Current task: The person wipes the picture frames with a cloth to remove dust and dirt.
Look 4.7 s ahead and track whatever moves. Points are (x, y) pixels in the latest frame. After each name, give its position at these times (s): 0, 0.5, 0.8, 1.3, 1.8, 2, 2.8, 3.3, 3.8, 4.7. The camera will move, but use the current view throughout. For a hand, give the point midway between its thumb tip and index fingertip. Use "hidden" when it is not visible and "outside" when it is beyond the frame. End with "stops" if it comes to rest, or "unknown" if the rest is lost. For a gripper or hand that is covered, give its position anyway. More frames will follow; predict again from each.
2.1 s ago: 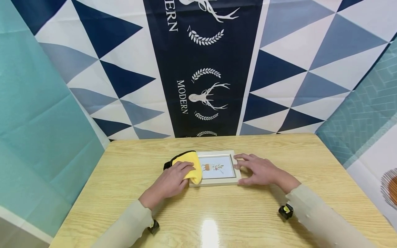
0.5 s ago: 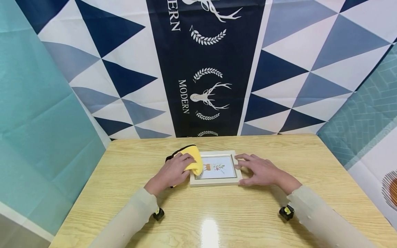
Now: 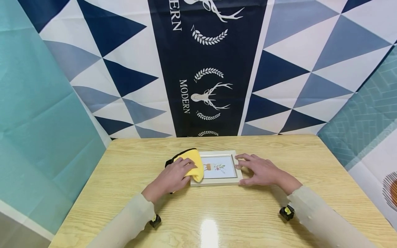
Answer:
yellow cloth with black trim: (188, 165) (188, 171) (188, 174) (188, 174) (189, 169) (189, 165) (188, 160) (182, 158) (177, 159) (183, 162)
left hand: (200, 171) (200, 179) (199, 182) (200, 180) (200, 174) (200, 170) (200, 162) (190, 153) (185, 150) (189, 150)

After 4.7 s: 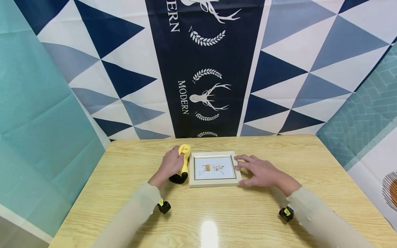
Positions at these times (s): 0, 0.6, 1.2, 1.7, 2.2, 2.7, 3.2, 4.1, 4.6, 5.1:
yellow cloth with black trim: (182, 163) (185, 163) (186, 166) (185, 173) (185, 178) (185, 179) (185, 174) (186, 163) (185, 165) (185, 170)
left hand: (188, 151) (191, 150) (191, 154) (190, 160) (190, 166) (191, 167) (190, 161) (191, 151) (190, 153) (190, 158)

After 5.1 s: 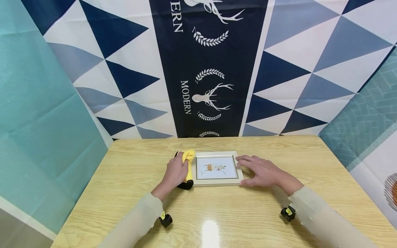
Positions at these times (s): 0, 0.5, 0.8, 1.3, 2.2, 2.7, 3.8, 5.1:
yellow cloth with black trim: (187, 169) (187, 177) (187, 179) (187, 177) (186, 162) (185, 161) (186, 167) (192, 182)
left hand: (192, 157) (193, 165) (193, 167) (192, 164) (193, 151) (192, 150) (192, 163) (201, 188)

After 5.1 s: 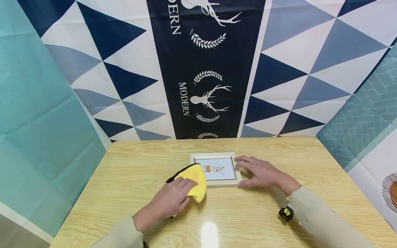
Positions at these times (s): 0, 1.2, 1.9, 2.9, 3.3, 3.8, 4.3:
yellow cloth with black trim: (190, 184) (222, 206) (221, 207) (219, 209) stops
left hand: (199, 190) (238, 222) (238, 224) (208, 181) (198, 172) (198, 167) (200, 169)
right hand: (243, 179) (243, 179) (242, 176) (240, 182) (233, 189) (224, 205) (223, 224)

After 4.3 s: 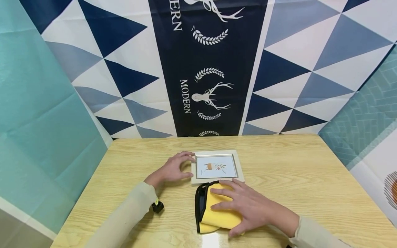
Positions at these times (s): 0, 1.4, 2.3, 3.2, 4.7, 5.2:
yellow cloth with black trim: (220, 207) (215, 206) (231, 185) (238, 176) (235, 165) (234, 157)
right hand: (225, 222) (226, 209) (242, 184) (251, 180) (247, 167) (243, 159)

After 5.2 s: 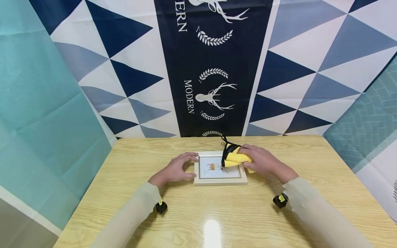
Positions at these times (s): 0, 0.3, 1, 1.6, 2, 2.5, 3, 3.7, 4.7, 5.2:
yellow cloth with black trim: (237, 158) (237, 159) (237, 159) (237, 164) (240, 173) (239, 172) (237, 165) (236, 160) (239, 172) (240, 174)
right hand: (246, 160) (246, 160) (246, 162) (247, 169) (250, 178) (249, 177) (247, 169) (246, 162) (249, 178) (251, 178)

